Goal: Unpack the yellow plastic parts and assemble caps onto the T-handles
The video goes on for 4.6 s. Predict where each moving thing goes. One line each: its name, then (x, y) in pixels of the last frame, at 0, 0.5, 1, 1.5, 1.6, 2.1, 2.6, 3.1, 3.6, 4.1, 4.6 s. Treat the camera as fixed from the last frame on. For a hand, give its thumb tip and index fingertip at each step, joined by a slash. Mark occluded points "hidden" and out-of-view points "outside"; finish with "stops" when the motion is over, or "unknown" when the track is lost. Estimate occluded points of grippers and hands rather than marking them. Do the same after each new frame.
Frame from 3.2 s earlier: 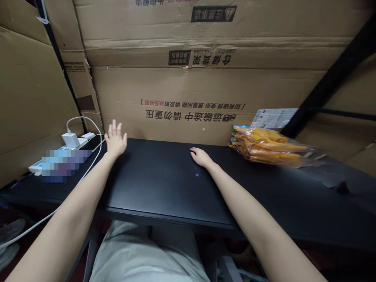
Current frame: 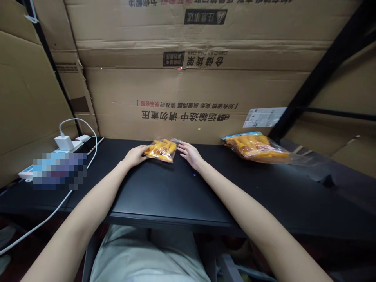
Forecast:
clear plastic bag with colorful header: (162, 150) (167, 147) (171, 138) (174, 131) (173, 133) (175, 111) (156, 131) (160, 139) (159, 147) (159, 151) (159, 155)
bunch of yellow T-handles: (161, 150) (166, 149) (172, 140) (174, 142) (174, 147) stops
left hand: (148, 157)/(152, 147) (156, 154)/(156, 153) (162, 133)/(160, 138) (164, 127)/(161, 126) (164, 132)/(161, 131) (155, 111)/(157, 107) (146, 135)/(143, 141) (143, 134)/(143, 145) (146, 139)/(143, 146) (144, 139)/(142, 146) (143, 142)/(139, 148)
right hand: (181, 147)/(176, 142) (174, 156)/(166, 152) (181, 133)/(181, 135) (185, 115)/(184, 120) (183, 115)/(182, 121) (196, 90)/(187, 94) (172, 134)/(168, 142) (173, 138)/(175, 139) (169, 144)/(173, 145) (172, 142)/(175, 143) (173, 145)/(176, 146)

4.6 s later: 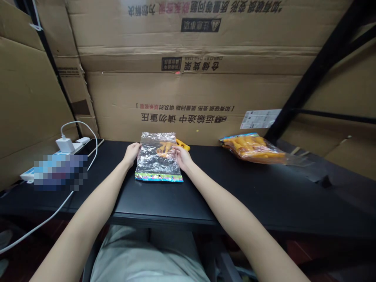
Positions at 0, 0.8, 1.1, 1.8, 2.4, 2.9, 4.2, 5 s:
clear plastic bag with colorful header: (159, 157) (157, 153) (166, 138) (168, 138) (173, 136) (118, 124) (93, 131) (91, 137)
left hand: (143, 144)/(139, 150) (136, 135)/(146, 143) (147, 140)/(155, 149) (151, 150)/(150, 146) (154, 154)/(168, 148) (118, 146)/(126, 135) (109, 145)/(106, 135) (140, 148)/(142, 142)
right hand: (172, 147)/(175, 147) (176, 147)/(178, 147) (178, 147)/(179, 145) (186, 142)/(184, 144) (191, 139)/(188, 142) (184, 141)/(180, 143) (181, 142)/(179, 144) (179, 157)/(180, 153)

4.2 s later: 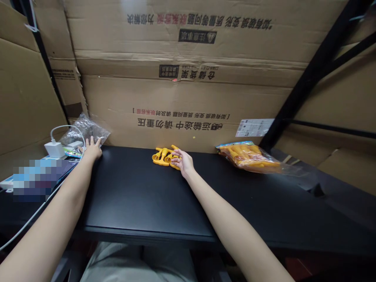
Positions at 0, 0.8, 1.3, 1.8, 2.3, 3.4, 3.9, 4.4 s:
clear plastic bag with colorful header: (247, 153) (247, 153) (247, 153) (248, 153) (239, 154) (143, 152) (148, 154) (152, 152)
bunch of yellow T-handles: (166, 157) (170, 157) (174, 158) (176, 158) stops
bunch of yellow T-handles: (246, 153) (246, 153) (246, 153) (248, 153) (241, 155) (143, 152) (148, 153) (152, 152)
left hand: (102, 149)/(100, 139) (135, 154)/(138, 148) (161, 161)/(161, 154) (163, 160)/(161, 149) (152, 158)/(152, 152) (131, 149)/(132, 146) (138, 149)/(143, 152) (144, 151)/(142, 146)
right hand: (177, 149)/(176, 150) (175, 165)/(176, 160) (213, 148)/(210, 151) (239, 158)/(226, 158) (215, 141)/(205, 147) (161, 149)/(161, 145) (157, 162)/(150, 160) (160, 153)/(153, 149)

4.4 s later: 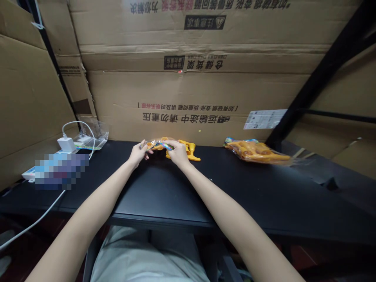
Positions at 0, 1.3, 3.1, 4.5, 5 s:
clear plastic bag with colorful header: (159, 145) (164, 113) (169, 145) (158, 147) (164, 142)
bunch of yellow T-handles: (158, 146) (154, 154) stops
left hand: (150, 145)/(148, 140) (147, 113)/(144, 100) (152, 140)/(150, 142) (138, 135)/(141, 137) (146, 136)/(145, 144)
right hand: (166, 147)/(159, 143) (196, 111)/(185, 101) (180, 138)/(190, 127) (173, 137)/(169, 140) (179, 135)/(175, 138)

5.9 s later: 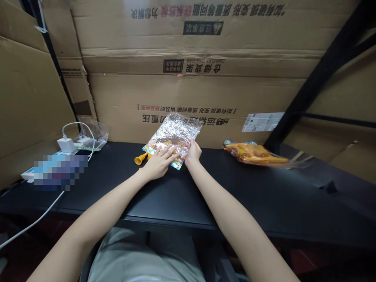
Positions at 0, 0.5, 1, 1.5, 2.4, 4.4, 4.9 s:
clear plastic bag with colorful header: (175, 139) (137, 126) (99, 129) (93, 134) (96, 135) stops
bunch of yellow T-handles: (147, 155) (147, 155) (147, 155) (147, 155) (147, 155) hidden (162, 154)
left hand: (166, 164)/(179, 153) (132, 145)/(144, 135) (106, 142)/(111, 135) (109, 147)/(99, 142) (123, 144)/(122, 138) unknown
right hand: (190, 137)/(187, 138) (179, 141)/(179, 139) (165, 149)/(166, 148) (163, 151)/(163, 150) (163, 157)/(161, 156) (249, 154)/(234, 151) (251, 157)/(234, 151)

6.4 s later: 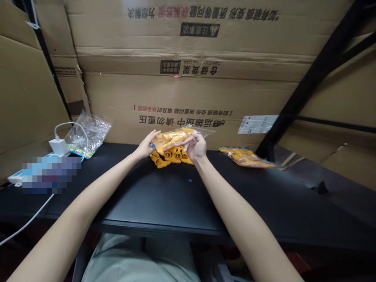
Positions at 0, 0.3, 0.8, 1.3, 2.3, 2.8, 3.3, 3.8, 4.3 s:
clear plastic bag with colorful header: (175, 139) (167, 137) (168, 143) (166, 141) (167, 136) (165, 124) (166, 102) (160, 141) (156, 146)
bunch of yellow T-handles: (173, 140) (167, 137) (167, 143) (166, 145) (167, 141) (165, 137) (165, 167) stops
left hand: (157, 147)/(160, 132) (150, 142)/(156, 134) (152, 144)/(151, 145) (156, 139)/(153, 140) (156, 127)/(154, 133) (154, 115)/(155, 118) (150, 102)/(151, 98) (158, 150)/(152, 132) (141, 137)/(146, 140)
right hand: (191, 130)/(187, 141) (184, 131)/(179, 137) (170, 156)/(169, 139) (172, 139)/(170, 137) (174, 146)/(174, 137) (178, 123)/(180, 126) (182, 100)/(178, 96) (155, 157)/(155, 147) (164, 150)/(163, 146)

